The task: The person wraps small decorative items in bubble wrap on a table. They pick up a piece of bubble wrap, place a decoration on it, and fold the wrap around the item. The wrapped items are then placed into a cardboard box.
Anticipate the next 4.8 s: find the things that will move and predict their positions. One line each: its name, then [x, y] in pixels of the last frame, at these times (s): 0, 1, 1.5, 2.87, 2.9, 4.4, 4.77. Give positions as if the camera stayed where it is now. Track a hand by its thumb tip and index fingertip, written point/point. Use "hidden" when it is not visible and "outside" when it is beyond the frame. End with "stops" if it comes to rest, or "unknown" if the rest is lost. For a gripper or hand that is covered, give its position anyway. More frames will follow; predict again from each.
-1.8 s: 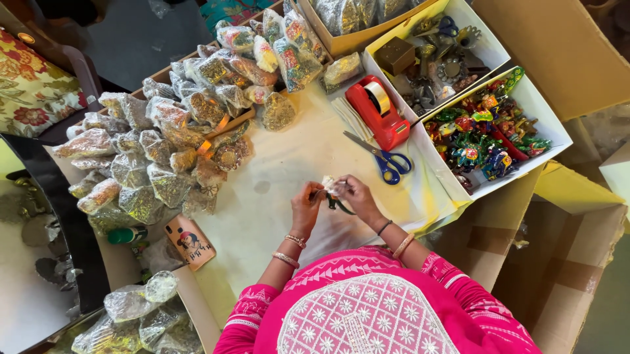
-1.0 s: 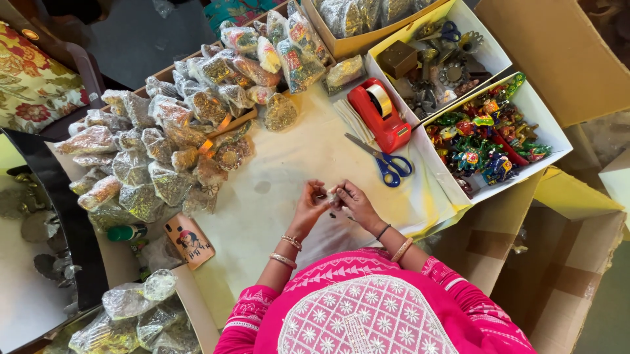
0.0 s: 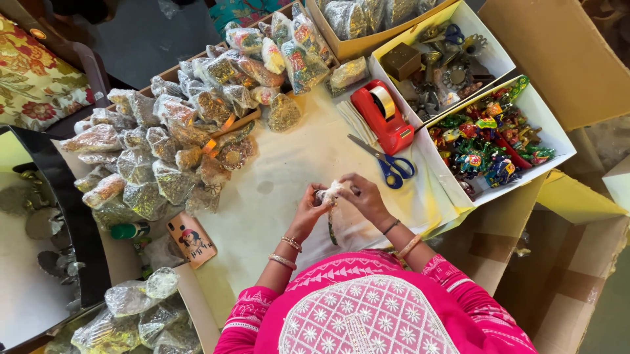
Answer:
green and yellow bird figurine: [327, 208] [324, 210] [312, 206] [313, 203] [313, 203] [331, 204] [333, 206]
clear plastic wrap piece: [332, 192] [331, 198] [321, 193] [314, 191] [314, 191] [329, 185] [327, 187]
left hand: [332, 202]/[328, 190] [322, 197]/[320, 187] [318, 193]/[314, 185] [306, 186]/[309, 176] [306, 186]/[309, 175] [320, 190]/[317, 183] [320, 188]/[318, 185]
right hand: [340, 188]/[343, 182] [340, 185]/[343, 179] [348, 184]/[345, 178] [333, 188]/[330, 189] [327, 194]/[326, 191] [329, 191]/[328, 185] [328, 193]/[327, 190]

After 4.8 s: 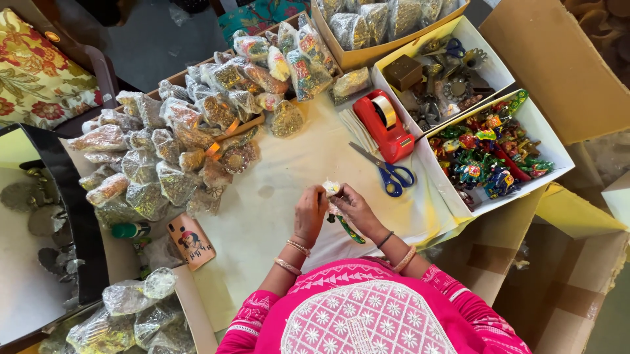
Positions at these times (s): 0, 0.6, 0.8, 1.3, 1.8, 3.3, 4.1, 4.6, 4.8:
right hand: [333, 199]/[332, 196] [330, 196]/[324, 189] [330, 196]/[323, 186] [331, 196]/[324, 189] [335, 190]/[327, 193] [342, 182]/[334, 185] [324, 195]/[324, 189] [325, 191]/[328, 194] [328, 190]/[327, 193]

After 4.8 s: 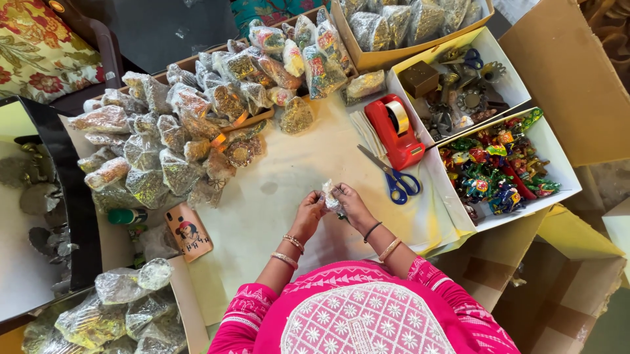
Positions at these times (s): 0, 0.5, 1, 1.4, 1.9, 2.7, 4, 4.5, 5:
green and yellow bird figurine: [337, 206] [333, 201] [331, 197] [326, 205] [331, 210] [330, 210] [329, 203] [324, 201] [318, 202]
clear plastic wrap piece: [330, 196] [324, 191] [323, 193] [326, 190] [328, 193] [330, 194] [347, 196] [343, 194] [375, 185]
left hand: [323, 198]/[326, 196] [311, 195]/[311, 191] [316, 194]/[315, 194] [312, 193]/[312, 192] [329, 205]/[323, 193] [325, 196]/[324, 195] [334, 203]/[336, 200] [330, 199]/[331, 197] [315, 197]/[319, 191]
right hand: [333, 189]/[331, 192] [345, 176]/[344, 180] [331, 186]/[333, 188] [330, 189]/[334, 185] [330, 188]/[334, 187] [330, 199]/[333, 190] [347, 186]/[353, 177] [346, 184]/[350, 177] [377, 171]/[382, 164]

